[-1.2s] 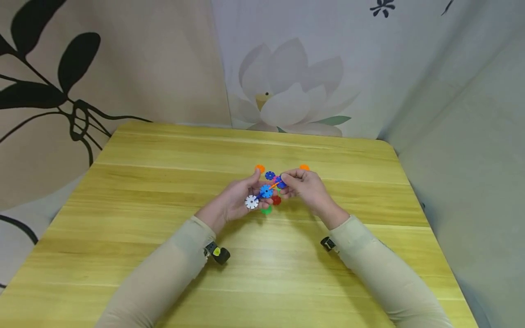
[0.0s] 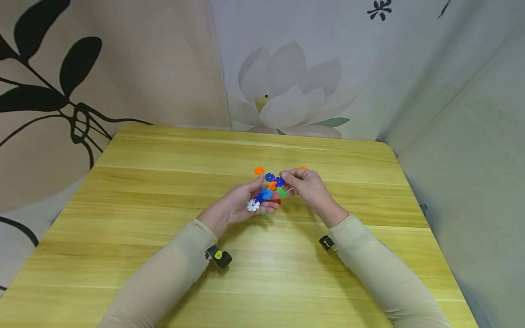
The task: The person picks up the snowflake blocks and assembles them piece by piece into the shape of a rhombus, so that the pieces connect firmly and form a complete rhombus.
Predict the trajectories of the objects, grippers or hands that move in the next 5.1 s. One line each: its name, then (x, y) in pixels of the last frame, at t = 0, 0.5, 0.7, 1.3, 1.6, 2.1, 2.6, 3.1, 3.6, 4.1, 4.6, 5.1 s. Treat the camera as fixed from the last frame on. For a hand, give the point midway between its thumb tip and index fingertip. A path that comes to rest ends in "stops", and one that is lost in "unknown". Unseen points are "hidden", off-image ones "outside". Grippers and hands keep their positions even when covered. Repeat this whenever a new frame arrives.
snowflake block assembly: (267, 193) (266, 197) (264, 199) (257, 197) (257, 196) (255, 196) (255, 197) (256, 196) (258, 196) (257, 195) (255, 193) (260, 193)
green snowflake block: (282, 192) (282, 192) (282, 192) (282, 192) (281, 192) (279, 192) (282, 192) (287, 196) (295, 199) (280, 182) (270, 180) (273, 179)
right hand: (276, 174) (273, 178) (278, 175) (274, 191) (277, 194) (275, 191) (274, 192) (281, 197) (287, 198) (276, 182) (269, 183) (271, 183)

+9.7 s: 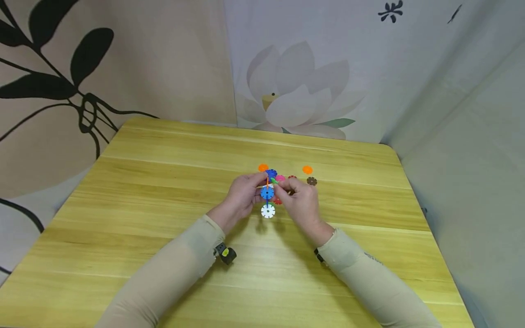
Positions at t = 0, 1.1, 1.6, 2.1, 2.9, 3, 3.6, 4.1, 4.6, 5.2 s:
green snowflake block: (274, 182) (273, 177) (272, 181) (267, 176) (263, 180) (263, 180) (264, 180) (266, 180) (269, 179) (269, 184)
brown snowflake block: (312, 181) (312, 181) (312, 181) (311, 181) (310, 180) (311, 181) (272, 187) stops
left hand: (266, 176) (263, 172) (265, 176) (257, 169) (255, 174) (255, 174) (253, 174) (257, 173) (260, 176) (262, 183)
right hand: (272, 187) (270, 183) (271, 187) (278, 174) (306, 183) (304, 184) (271, 188) stops

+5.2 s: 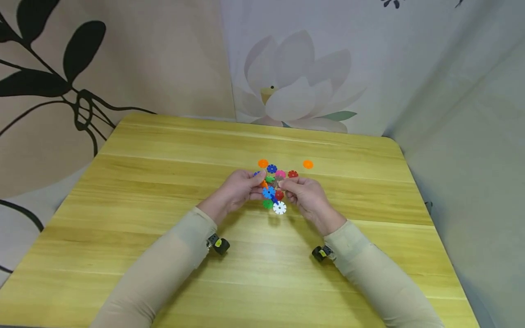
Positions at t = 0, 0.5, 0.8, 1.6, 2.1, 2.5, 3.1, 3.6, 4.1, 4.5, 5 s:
green snowflake block: (270, 179) (270, 181) (270, 179) (262, 175) (260, 176) (256, 175) (261, 177) (263, 178) (265, 179) (264, 177) (262, 175)
brown snowflake block: (276, 184) (274, 185) (273, 181) (268, 174) (266, 175) (263, 174) (268, 176) (271, 177) (273, 178) stops
left hand: (263, 178) (262, 181) (264, 177) (256, 172) (256, 171) (252, 170) (258, 172) (261, 173) (263, 174) (268, 178) (270, 181)
right hand: (275, 184) (274, 186) (273, 181) (289, 182) (276, 171) (274, 176) stops

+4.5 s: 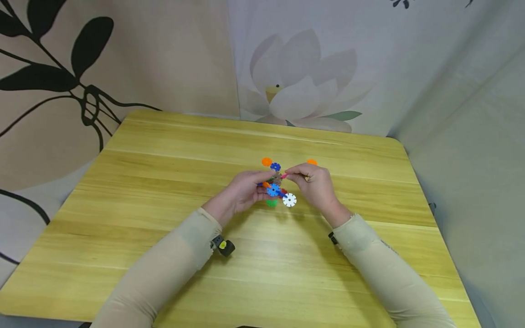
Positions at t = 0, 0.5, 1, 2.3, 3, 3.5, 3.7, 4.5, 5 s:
brown snowflake block: (277, 179) (278, 180) (273, 169) (272, 170) (270, 172) (271, 173) (273, 173) hidden hidden
pink snowflake block: (284, 176) (282, 178) (280, 166) (277, 167) (278, 168) (280, 169) (281, 169) (281, 174) (281, 175)
orange snowflake block: (312, 163) (312, 163) (312, 163) (312, 163) (312, 163) (313, 163) (315, 164) (292, 173) (292, 174)
left hand: (272, 176) (274, 179) (263, 166) (268, 173) (265, 170) (260, 166) (261, 166) (271, 175) (270, 175)
right hand: (281, 175) (281, 177) (289, 167) (279, 183) (315, 159) (309, 164) (311, 167) (289, 170) (288, 171)

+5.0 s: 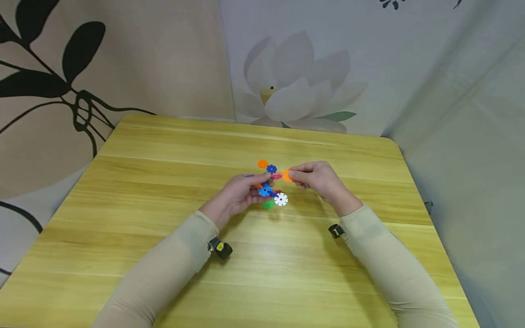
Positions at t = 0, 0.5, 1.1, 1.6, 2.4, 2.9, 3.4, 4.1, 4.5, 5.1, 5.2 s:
green snowflake block: hidden (262, 181) hidden hidden (255, 179) (260, 181) (265, 188) (262, 189) stops
left hand: (266, 176) (261, 170) (270, 182) (269, 183) (257, 169) (260, 172) (265, 174) (265, 176) stops
right hand: (284, 173) (284, 175) (281, 177) (277, 179) (284, 170) (282, 172) (280, 174) (278, 179) (277, 181) (277, 182) (281, 176)

